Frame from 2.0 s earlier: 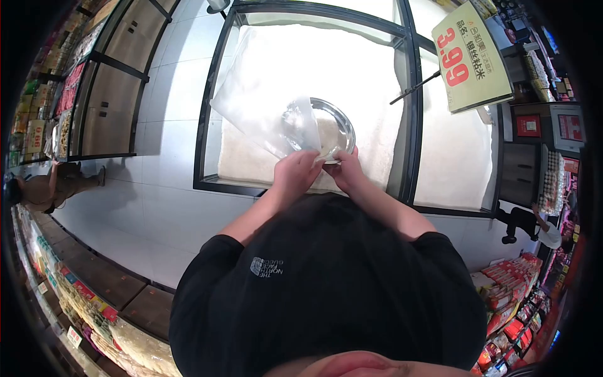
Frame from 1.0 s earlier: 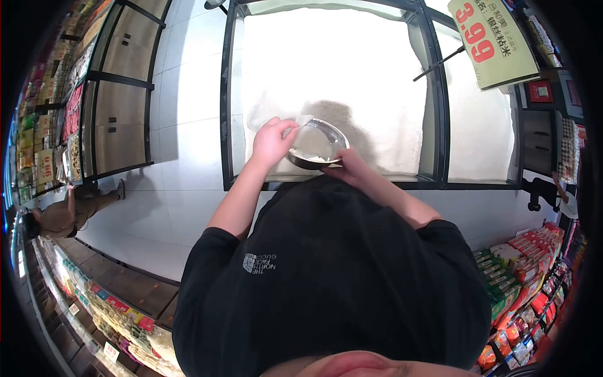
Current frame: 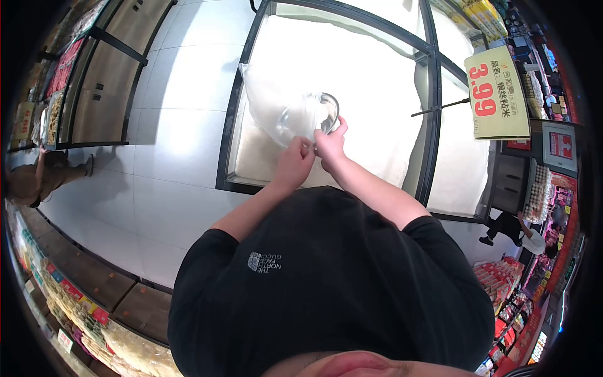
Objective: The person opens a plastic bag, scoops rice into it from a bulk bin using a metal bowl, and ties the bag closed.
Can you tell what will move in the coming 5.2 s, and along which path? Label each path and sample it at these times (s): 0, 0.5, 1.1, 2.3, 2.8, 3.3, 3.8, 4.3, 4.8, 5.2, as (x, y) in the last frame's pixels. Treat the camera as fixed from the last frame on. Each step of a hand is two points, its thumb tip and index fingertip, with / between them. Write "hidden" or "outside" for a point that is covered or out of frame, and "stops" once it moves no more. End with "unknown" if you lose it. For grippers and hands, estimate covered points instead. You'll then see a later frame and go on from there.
metal bowl: (309, 118) (329, 113) (332, 122) (416, 161) (381, 169) (363, 182) (372, 167) (393, 146) (361, 155) (354, 162)
clear plastic bag: (281, 106) (297, 114) (318, 147) (360, 194) (351, 192) (350, 195) (361, 196) (359, 191) (355, 189) (353, 195)
left hand: (313, 149)/(307, 145) (330, 151)/(324, 156) (321, 166)/(312, 174) (342, 198)/(333, 185) (339, 208)/(337, 198) (342, 215)/(344, 206) (345, 208)/(350, 200) (337, 193)/(345, 187) (340, 185)/(346, 182) (342, 190)/(348, 185)
right hand: (317, 133)/(340, 120) (345, 138)/(351, 108) (356, 145)/(355, 124) (429, 170)/(434, 156) (391, 174)/(387, 165) (375, 174)/(366, 163) (393, 166)/(389, 153) (414, 159)/(410, 142) (382, 167)/(389, 143) (373, 178)/(377, 153)

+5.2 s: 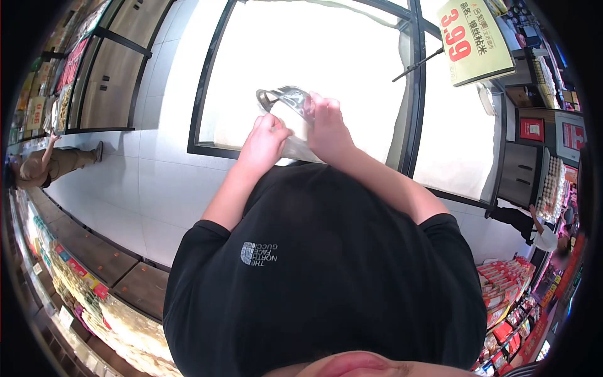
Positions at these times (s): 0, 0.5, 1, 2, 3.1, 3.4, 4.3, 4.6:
metal bowl: (289, 108) (288, 104) (364, 111) (352, 147) (300, 110) (293, 109) (370, 138) (366, 143)
clear plastic bag: (296, 145) (298, 140) (307, 127) (311, 141) (297, 132) (290, 130) (313, 143) (319, 149)
left hand: (283, 140)/(289, 134) (284, 139)/(292, 134) (285, 139)/(291, 134) (291, 153)/(297, 146) (295, 150)/(303, 145) (290, 151)/(299, 146) (294, 149)/(299, 144) (301, 156)/(304, 149)
right hand: (316, 126)/(313, 96) (315, 124)/(311, 96) (381, 132)/(390, 109) (368, 137)/(359, 128) (329, 127)/(328, 99) (325, 133)/(321, 106) (384, 144)/(372, 130) (376, 144)/(362, 137)

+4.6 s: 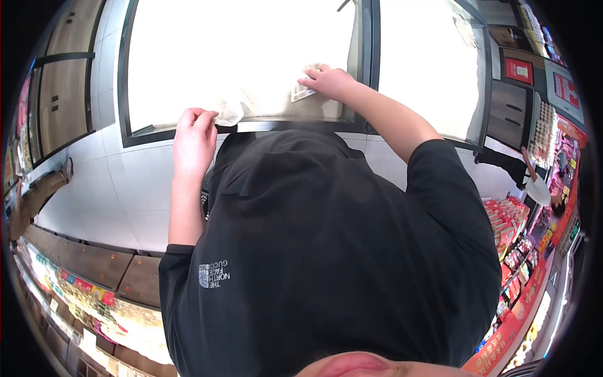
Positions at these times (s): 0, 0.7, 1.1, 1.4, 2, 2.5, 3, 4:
metal bowl: (307, 86) (311, 90) (309, 70) (296, 59) (277, 84) (272, 94) (276, 75) (180, 75)
clear plastic bag: (231, 109) (225, 109) (205, 103) (196, 93) (190, 87) (200, 97) (196, 86) (181, 102)
left hand: (210, 124)/(213, 114) (208, 126)/(210, 117) (193, 120)/(197, 111) (185, 116)/(190, 111) (181, 114)/(184, 110) (181, 111)/(192, 99) (173, 97)/(179, 87) (174, 111)/(176, 100)
right hand: (320, 85)/(302, 80) (332, 80)/(315, 66) (337, 78)/(338, 55) (327, 67)/(320, 39) (296, 89)/(286, 73) (295, 93)/(280, 78) (301, 81)/(302, 63) (215, 85)/(196, 49)

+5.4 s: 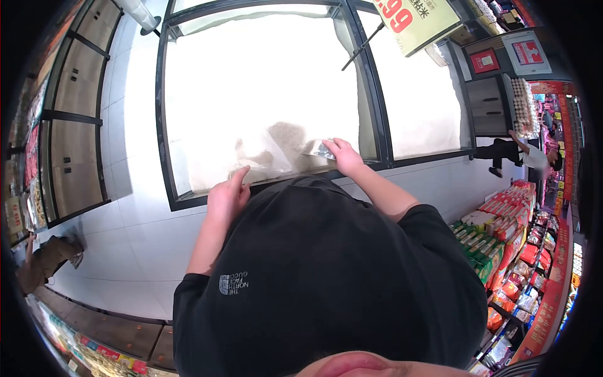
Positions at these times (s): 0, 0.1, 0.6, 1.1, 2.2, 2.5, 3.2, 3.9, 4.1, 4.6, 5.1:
metal bowl: (319, 150) (321, 150) (323, 153) (322, 155) (318, 161) (318, 162) (325, 161) (319, 153) (318, 155) (319, 146) (315, 139)
left hand: (248, 186)/(247, 169) (245, 188)/(243, 177) stops
right hand: (338, 158)/(324, 142) (335, 159)/(325, 141) (326, 164)/(330, 143) (323, 164)/(327, 144) (326, 165)/(323, 151) (324, 170)/(319, 149) (345, 165)/(328, 156) (340, 151)/(323, 144) (340, 153)/(318, 144) (332, 129)/(309, 127) (335, 131)/(332, 128)

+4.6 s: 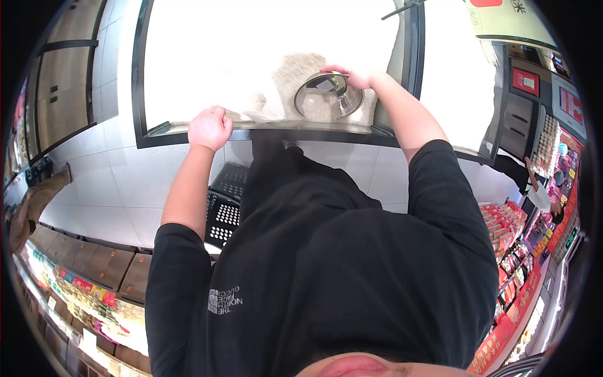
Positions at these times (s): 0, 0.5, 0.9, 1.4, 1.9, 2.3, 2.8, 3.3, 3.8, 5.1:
metal bowl: (328, 96) (326, 86) (337, 56) (265, 55) (234, 56) (323, 57) (361, 72) (343, 95) (324, 91) (257, 63)
clear plastic bag: (259, 103) (257, 100) (252, 89) (228, 95) (241, 89) (248, 83) (250, 92) (254, 89) (251, 82) (234, 73)
left hand: (225, 118)/(220, 118) (226, 117)/(222, 120) (225, 119)/(221, 117) (201, 79)/(202, 86) (218, 72)/(214, 76) (212, 85)/(207, 92) (223, 109)/(216, 92) (231, 126)/(241, 101) (229, 121)/(238, 108) (244, 104)/(242, 101)
right hand: (349, 80)/(322, 71) (352, 84)/(350, 79) (371, 76)/(365, 63) (306, 74)/(316, 34) (275, 76)/(269, 40) (355, 94)/(372, 58) (372, 94)/(365, 64) (363, 97)/(354, 73) (357, 102)/(358, 80) (293, 92)/(304, 42)

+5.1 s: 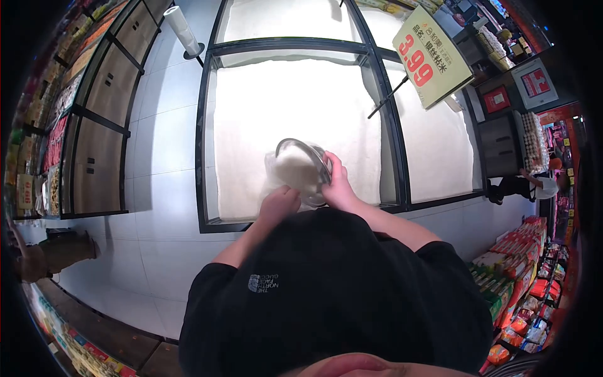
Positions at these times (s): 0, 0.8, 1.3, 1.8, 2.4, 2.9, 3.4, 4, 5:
metal bowl: (303, 170) (341, 157) (341, 188) (336, 196) (351, 193) (338, 187) (346, 167) (309, 149) (357, 188)
clear plastic bag: (287, 177) (294, 175) (299, 173) (341, 166) (341, 166) (341, 166) (341, 166) (322, 192) (331, 168)
left hand: (297, 198)/(295, 196) (297, 199)/(293, 201) (298, 203)/(295, 203) (361, 207)/(377, 183) (513, 242)/(513, 237) (295, 210)/(300, 187) (278, 190)/(287, 168) (283, 183)/(280, 184) (287, 184)/(282, 185)
right hand: (328, 186)/(329, 153) (359, 174)/(365, 149) (358, 194)/(343, 182) (346, 194)/(332, 190) (358, 190)/(337, 181) (358, 183)/(343, 166) (366, 179)/(365, 161) (334, 157)/(334, 131) (372, 180)/(358, 168)

